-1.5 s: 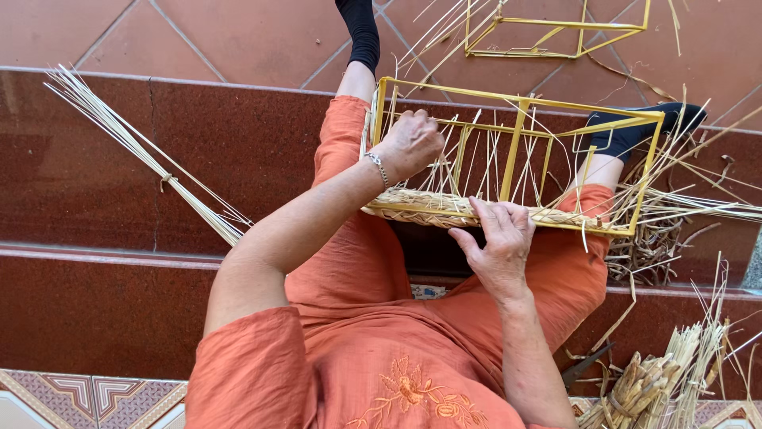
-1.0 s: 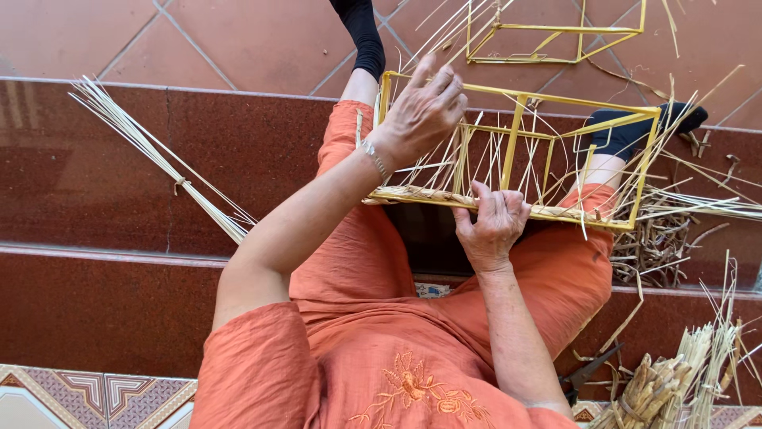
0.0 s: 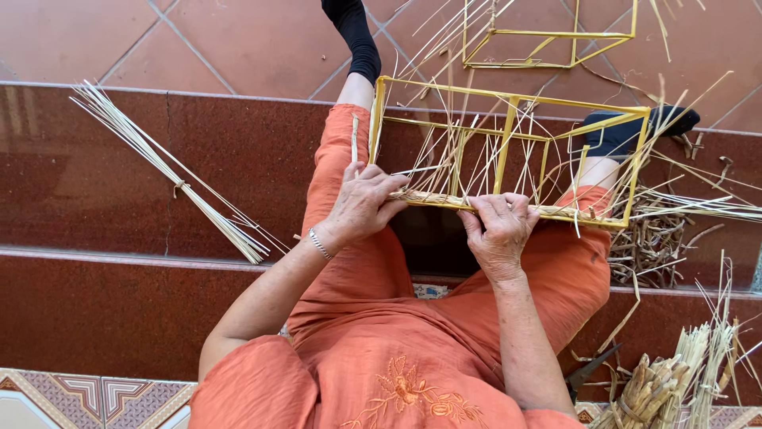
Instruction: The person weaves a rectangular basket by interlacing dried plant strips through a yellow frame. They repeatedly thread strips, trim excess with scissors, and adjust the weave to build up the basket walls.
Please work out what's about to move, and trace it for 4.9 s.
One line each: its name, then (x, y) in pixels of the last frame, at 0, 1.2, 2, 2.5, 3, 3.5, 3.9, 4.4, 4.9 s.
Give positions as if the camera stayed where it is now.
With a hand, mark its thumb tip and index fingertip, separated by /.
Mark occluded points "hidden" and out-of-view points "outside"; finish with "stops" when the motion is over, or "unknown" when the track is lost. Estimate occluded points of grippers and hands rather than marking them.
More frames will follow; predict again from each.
woven basket with yellow frame: (506, 155) (504, 158) (505, 156) (513, 157) (507, 128) (500, 122) (532, 119) (514, 136) (516, 136)
left hand: (399, 206)/(400, 186) (406, 205)/(407, 200) (381, 193)/(375, 170) (380, 204)/(372, 178) (361, 22)/(359, 52) (390, 50)/(388, 41) (448, 164)/(455, 140) (498, 190)/(510, 172) (502, 190)/(509, 173)
right hand: (459, 213)/(468, 200) (463, 212)/(471, 200) (628, 240)/(647, 238) (644, 224)/(620, 203) (678, 117)/(717, 86) (614, 133)/(625, 110) (617, 193)/(600, 198) (490, 220)/(491, 240) (480, 240)/(478, 264)

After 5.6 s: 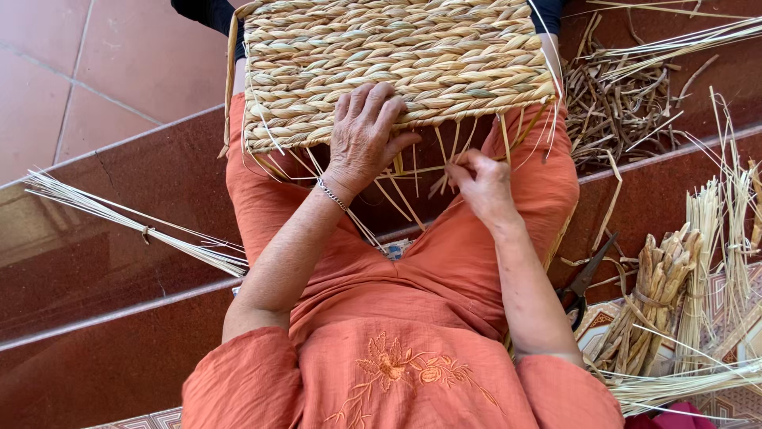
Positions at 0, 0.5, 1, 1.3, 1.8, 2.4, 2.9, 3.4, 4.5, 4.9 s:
woven basket with yellow frame: (395, 74) (393, 67) (392, 70) (392, 69) (388, 64) (389, 64) (389, 64) (367, 79) (347, 81) (338, 77)
left hand: (417, 139)/(401, 101) (416, 139)/(402, 103) (442, 142)/(429, 90) (434, 142)/(435, 94) (446, 128)/(433, 94) (437, 135)/(444, 89) (439, 134)/(446, 82) (292, 181)/(291, 173) (302, 173)/(312, 176) (290, 196)/(261, 167)
right hand: (450, 167)/(451, 162) (451, 162)/(449, 159) (455, 181)/(459, 161) (463, 183)/(471, 171) (451, 145)/(458, 146) (448, 164)/(448, 156) (448, 143)/(450, 139) (459, 179)/(460, 168) (323, 190)/(329, 189) (326, 189)/(326, 193)

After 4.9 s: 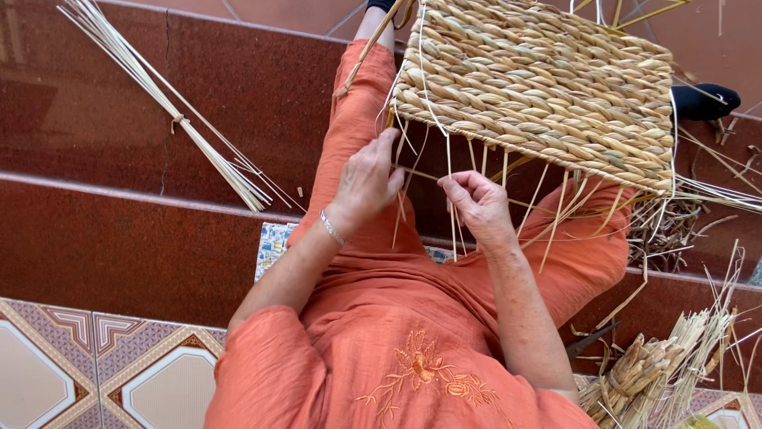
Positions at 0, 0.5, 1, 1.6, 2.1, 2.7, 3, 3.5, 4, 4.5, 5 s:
woven basket with yellow frame: (536, 93) (549, 99) (553, 90) (553, 91) (549, 96) (551, 91) (549, 100) (552, 99) (551, 103) (554, 104) (555, 110)
left hand: (401, 170)/(393, 129) (434, 138)/(449, 126) (439, 141)/(454, 116) (429, 166)/(453, 116) (413, 162)/(403, 144) (412, 141)/(410, 147) (410, 144)/(412, 135) (412, 141)/(412, 136) (411, 145)/(411, 139) (407, 150)/(408, 143) (406, 167)/(403, 145)
right hand: (448, 183)/(443, 185) (444, 184)/(446, 207) (447, 196)/(445, 212) (443, 171)/(444, 167) (437, 202)/(455, 178) (426, 137)/(441, 112) (428, 132)/(439, 122) (426, 130)/(439, 122) (427, 130)/(439, 122) (432, 179)/(443, 155) (424, 184)/(438, 155)

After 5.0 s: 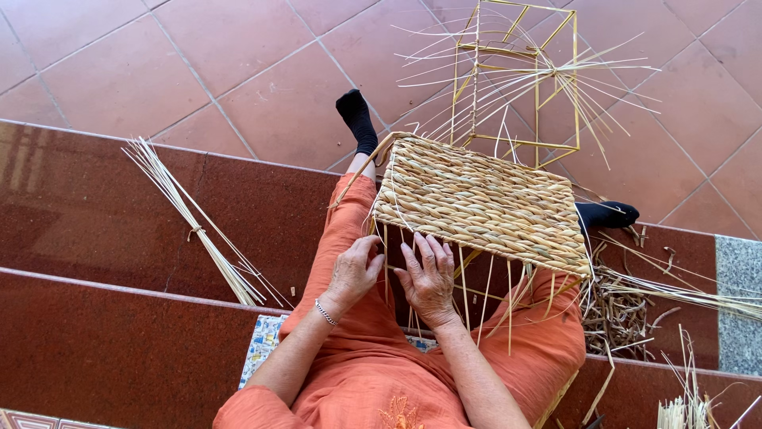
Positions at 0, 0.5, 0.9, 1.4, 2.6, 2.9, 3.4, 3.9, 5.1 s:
woven basket with yellow frame: (481, 209) (479, 210) (480, 209) (480, 210) (484, 194) (482, 196) (481, 195) (474, 202) (511, 155)
left hand: (381, 255)/(378, 238) (382, 255)/(381, 248) (384, 256)/(384, 249) (393, 255)/(391, 254) (427, 263)/(425, 261) (418, 252)/(416, 247) (411, 246)/(410, 243) (411, 299)/(403, 251) (403, 86)/(396, 96)
right hand: (395, 266)/(404, 243) (407, 264)/(411, 251) (408, 264)/(411, 250) (403, 271)/(407, 256) (441, 285)/(440, 284) (445, 271)/(446, 267) (437, 264)/(439, 262) (436, 304)/(448, 293) (636, 184)/(641, 180)

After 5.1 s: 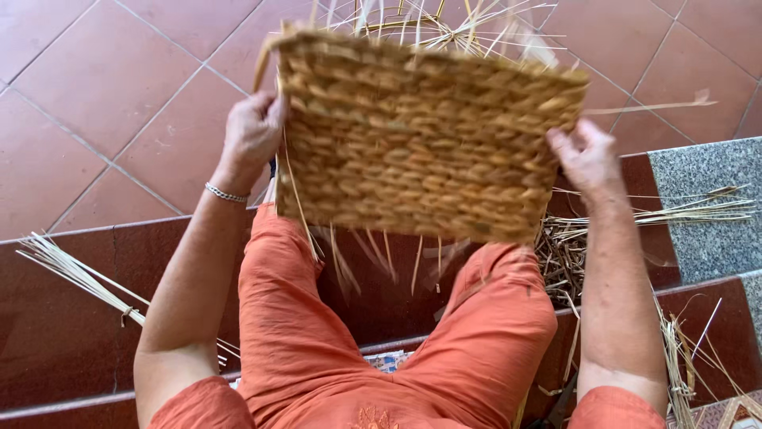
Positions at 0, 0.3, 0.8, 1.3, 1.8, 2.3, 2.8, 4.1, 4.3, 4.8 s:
woven basket with yellow frame: (423, 137) (454, 88) (406, 203) (421, 197) (411, 206) (406, 199) (410, 193) stops
black-handled metal scissors: (546, 396) (546, 396) (546, 396) (546, 396) (546, 396) (546, 396) (549, 397) (553, 230) (557, 230) (564, 239)
left hand: (283, 100)/(283, 110) (295, 140)/(291, 107) (312, 243)/(307, 235) (313, 243)/(317, 261) (373, 288)/(371, 280) (485, 230)/(495, 215) (487, 204)/(483, 200) (504, 204)/(498, 202) (495, 203)/(501, 201) (515, 210)/(507, 211)
right hand: (550, 134)/(556, 127) (620, 161)/(587, 137) (516, 229)/(507, 225) (531, 206)/(517, 213) (507, 222)/(508, 216) (563, 323)/(563, 318) (530, 415)/(543, 415) (567, 284)/(576, 241) (576, 286)/(588, 242) (580, 292)/(589, 253)

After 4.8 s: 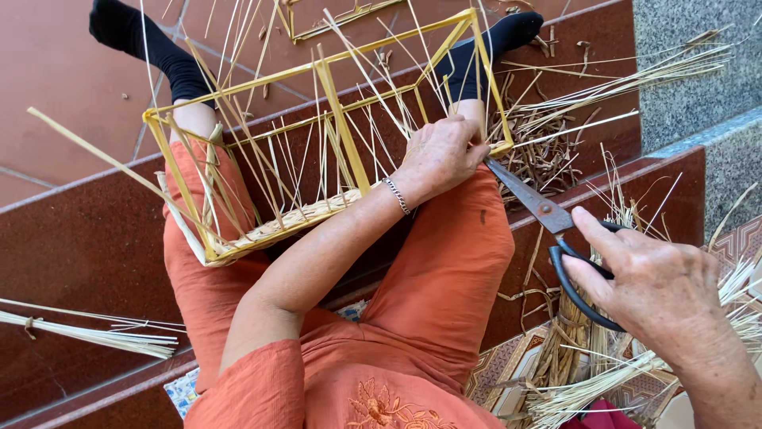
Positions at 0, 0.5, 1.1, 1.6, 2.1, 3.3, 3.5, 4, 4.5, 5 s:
woven basket with yellow frame: (336, 143) (338, 145) (340, 142) (356, 152) (364, 147) (345, 141) (345, 149) (360, 133) (385, 134) (384, 133)
black-handled metal scissors: (556, 220) (567, 218) (544, 212) (554, 325) (507, 348) hidden hidden outside stops
left hand: (485, 150)/(474, 150) (474, 152)/(467, 146) (477, 141)/(471, 132) (477, 263)/(497, 240) (221, 274)/(229, 273) (212, 214)/(221, 221) (199, 266)/(191, 254) (28, 348)/(33, 335) (27, 347)/outside (249, 253)/(245, 246)
right hand: (566, 264)/(579, 212) (572, 261)/(587, 205) (546, 242)/(576, 228) (542, 328)/(560, 318) (487, 336)/(515, 326) (281, 247)/(282, 243) (278, 242)/(293, 244) (287, 213)/(307, 220) (290, 247)/(295, 246) (284, 241)/(294, 246)

